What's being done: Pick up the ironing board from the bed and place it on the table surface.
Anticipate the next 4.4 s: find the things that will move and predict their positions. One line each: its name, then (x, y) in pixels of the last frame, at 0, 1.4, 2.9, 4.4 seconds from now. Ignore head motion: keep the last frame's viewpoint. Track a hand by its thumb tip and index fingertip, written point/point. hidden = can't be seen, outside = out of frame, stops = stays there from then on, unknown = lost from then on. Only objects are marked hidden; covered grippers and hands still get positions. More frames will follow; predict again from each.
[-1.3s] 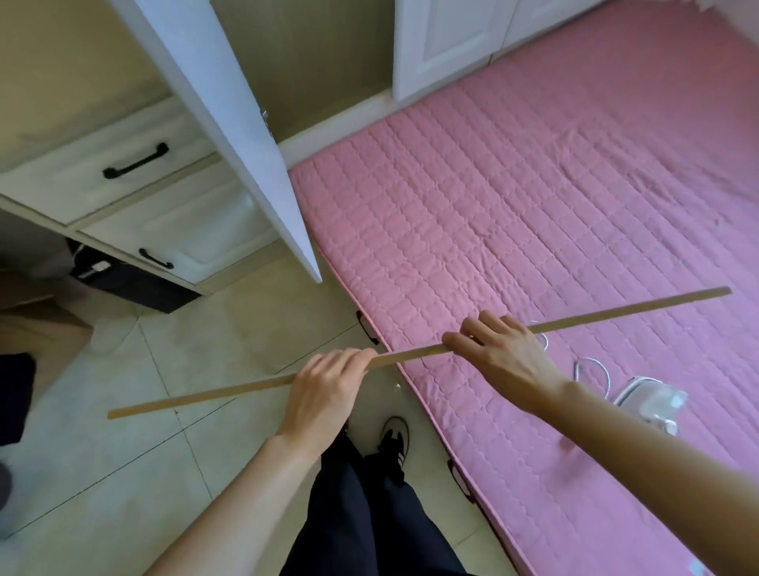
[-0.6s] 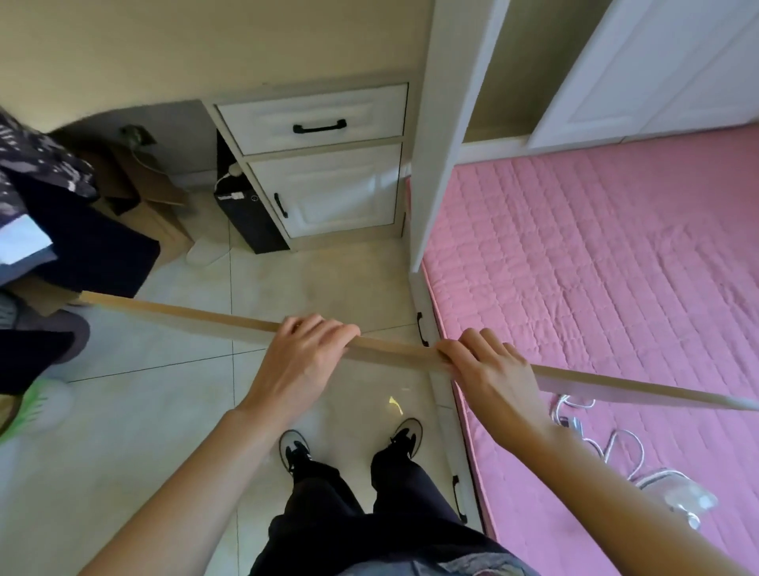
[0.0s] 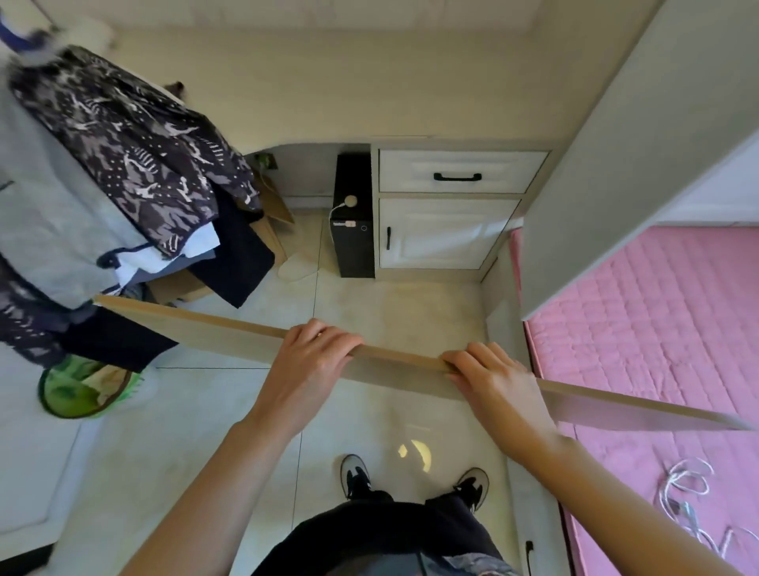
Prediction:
long wooden board: (401, 369) (316, 63) outside (352, 66)
left hand: (348, 361)/(359, 346) (275, 62)/(283, 57) (343, 1)/outside (329, 87)/(326, 72)
right hand: (450, 372)/(448, 360) (357, 60)/(358, 66) outside (363, 56)/(379, 46)

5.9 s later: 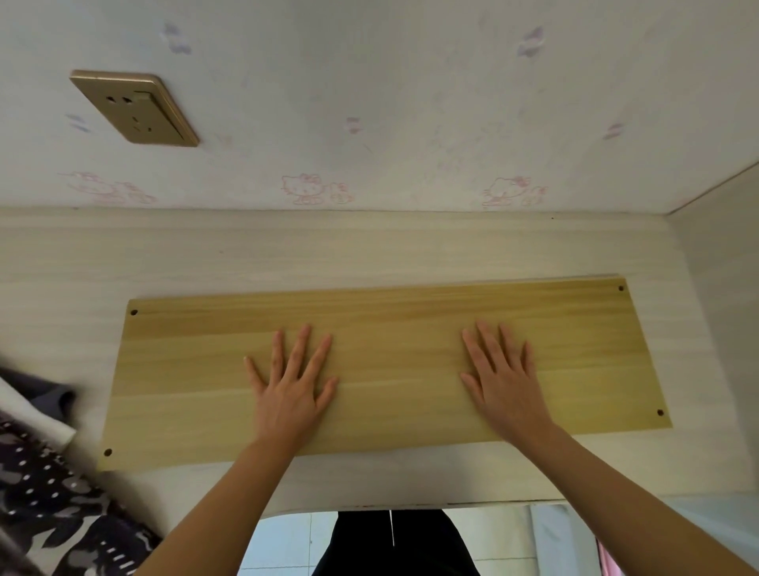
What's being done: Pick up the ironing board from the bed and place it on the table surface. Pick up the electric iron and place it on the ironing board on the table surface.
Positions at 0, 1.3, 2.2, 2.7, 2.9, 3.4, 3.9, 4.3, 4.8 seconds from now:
long wooden board: (385, 366) (343, 356) (339, 354) (339, 354) (339, 354) (339, 354) (339, 354) hidden hidden
left hand: (334, 377)/(324, 338) (285, 362)/(282, 323) (317, 436)/(312, 413) outside/(419, 555) outside outside outside outside outside
right hand: (464, 373)/(470, 338) (416, 368)/(428, 332) (453, 442)/(468, 393) outside/(511, 551) outside outside outside outside outside

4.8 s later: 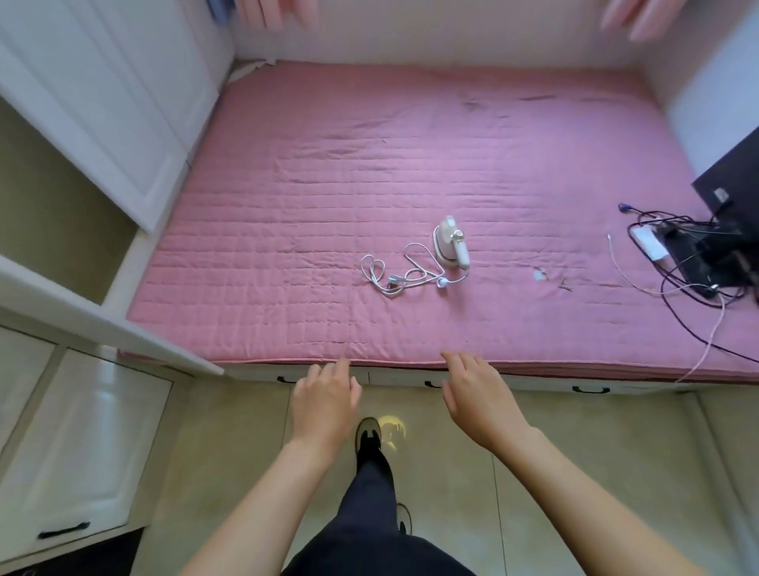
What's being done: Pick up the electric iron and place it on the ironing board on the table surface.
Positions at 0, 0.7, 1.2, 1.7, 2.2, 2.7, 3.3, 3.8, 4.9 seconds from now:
left hand: (349, 391)/(345, 379) (382, 288)/(381, 260) (401, 287)/(392, 269) (382, 283)/(370, 283) (380, 279)/(378, 283) (378, 278)/(376, 275) (370, 285)/(370, 285) (398, 282)/(402, 287) (415, 267)/(411, 266)
right hand: (448, 387)/(447, 363) (448, 285)/(443, 260) (452, 270)/(442, 254) (425, 281)/(425, 270) (419, 278)/(427, 249) (430, 271)/(424, 270) (426, 279)/(421, 276) (429, 263)/(425, 261) (441, 264)/(435, 259)

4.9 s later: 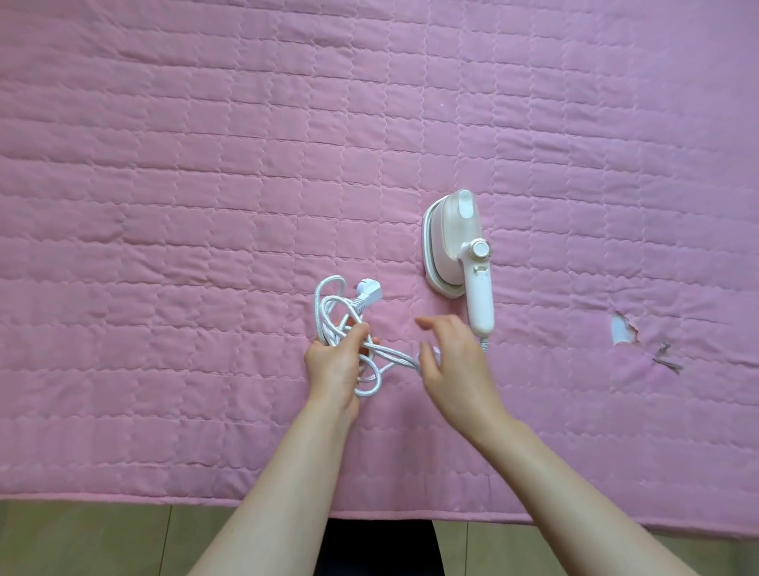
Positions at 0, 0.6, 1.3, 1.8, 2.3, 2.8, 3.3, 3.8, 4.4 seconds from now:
small white electric iron: (464, 249) (463, 248) (470, 238) (521, 229) (527, 242) (537, 244) (568, 244) hidden hidden
white iron resting base: (436, 249) (436, 249) (436, 249) (436, 249) (461, 239) (459, 266) (425, 276) (298, 454) outside
white power cord with plug: (353, 334) (359, 307) (401, 254) (424, 252) (442, 248) (434, 270) (372, 313) hidden hidden
left hand: (367, 333)/(361, 327) (370, 306)/(363, 301) (414, 258)/(399, 257) (427, 262)/(421, 263) (470, 258)/(429, 256) (452, 288)/(442, 280) (418, 326)/(402, 315) outside unknown
right hand: (429, 341)/(416, 319) (462, 239)/(486, 251) (474, 277)/(476, 285) (513, 265)/(519, 277) (517, 273)/(524, 287) (531, 285)/(540, 298) (565, 327)/(583, 263) unknown

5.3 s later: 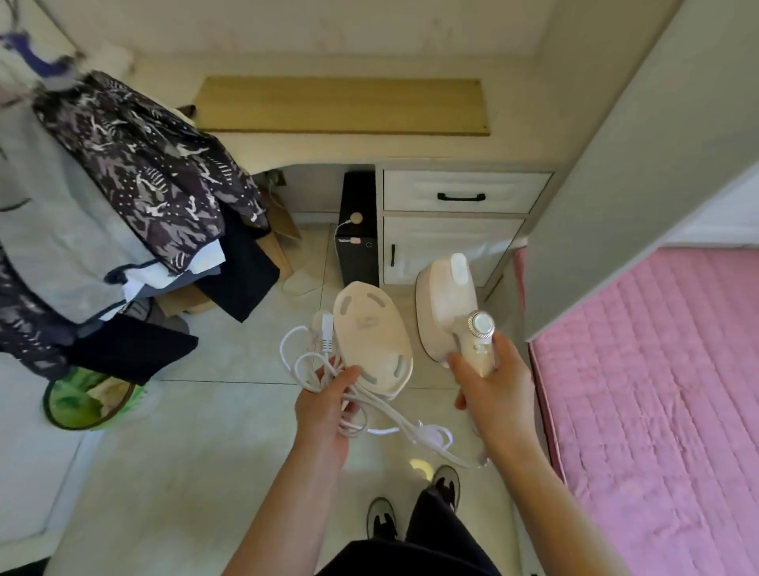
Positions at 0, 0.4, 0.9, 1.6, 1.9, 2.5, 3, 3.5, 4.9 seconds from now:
small white electric iron: (457, 317) (432, 157) (443, 24) outside outside outside outside outside outside
white iron resting base: (372, 338) (365, 235) (376, 134) (359, 58) (367, 70) (378, 76) (377, 76) (375, 79) (352, 32)
white power cord with plug: (330, 374) (329, 265) (342, 160) (332, 71) (341, 80) (352, 91) (350, 92) (353, 96) (314, 66)
left hand: (362, 370)/(351, 361) (357, 259)/(347, 261) (369, 155)/(357, 159) (351, 74)/(346, 75) (359, 82)/(354, 86) (367, 93)/(363, 96) (363, 99)/(360, 98) (366, 96)/(363, 100) (326, 58)/(328, 69)
right hand: (451, 355)/(466, 338) (435, 233)/(446, 217) (438, 120)/(449, 103) (396, 56)/(411, 45) (395, 56)/(407, 48) (399, 62)/(411, 57) (395, 66)/(407, 64) (389, 73)/(401, 69) (330, 63)/(333, 72)

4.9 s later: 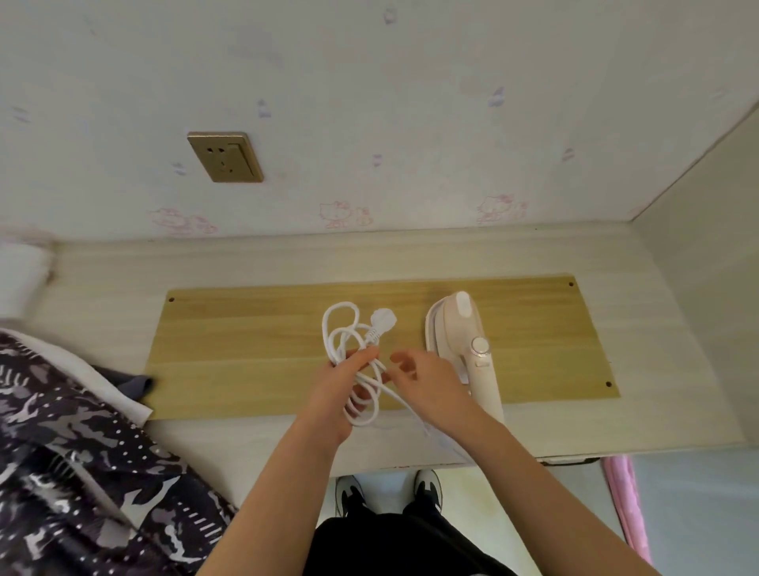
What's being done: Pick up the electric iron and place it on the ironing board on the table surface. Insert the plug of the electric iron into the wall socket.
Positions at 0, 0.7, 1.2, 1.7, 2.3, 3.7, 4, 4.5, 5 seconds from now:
white power cord with plug: (358, 360) (332, 352) (291, 326) (266, 313) (301, 313) (314, 341) (316, 337) (291, 328) (260, 303)
left hand: (379, 350)/(380, 358) (315, 347)/(310, 345) (255, 317)/(257, 313) (192, 275)/(205, 274) (257, 270)/(269, 267) (226, 209)/(243, 205) (201, 224)/(210, 216) (176, 223)/(190, 223) (193, 215)/(190, 217)
right hand: (387, 365)/(388, 358) (421, 353)/(411, 363) (433, 344)/(419, 350) (413, 355)/(412, 366) (342, 264)/(326, 296) (319, 312)/(317, 322) (379, 272)/(384, 287) (334, 269)/(315, 265) (257, 240)/(244, 228)

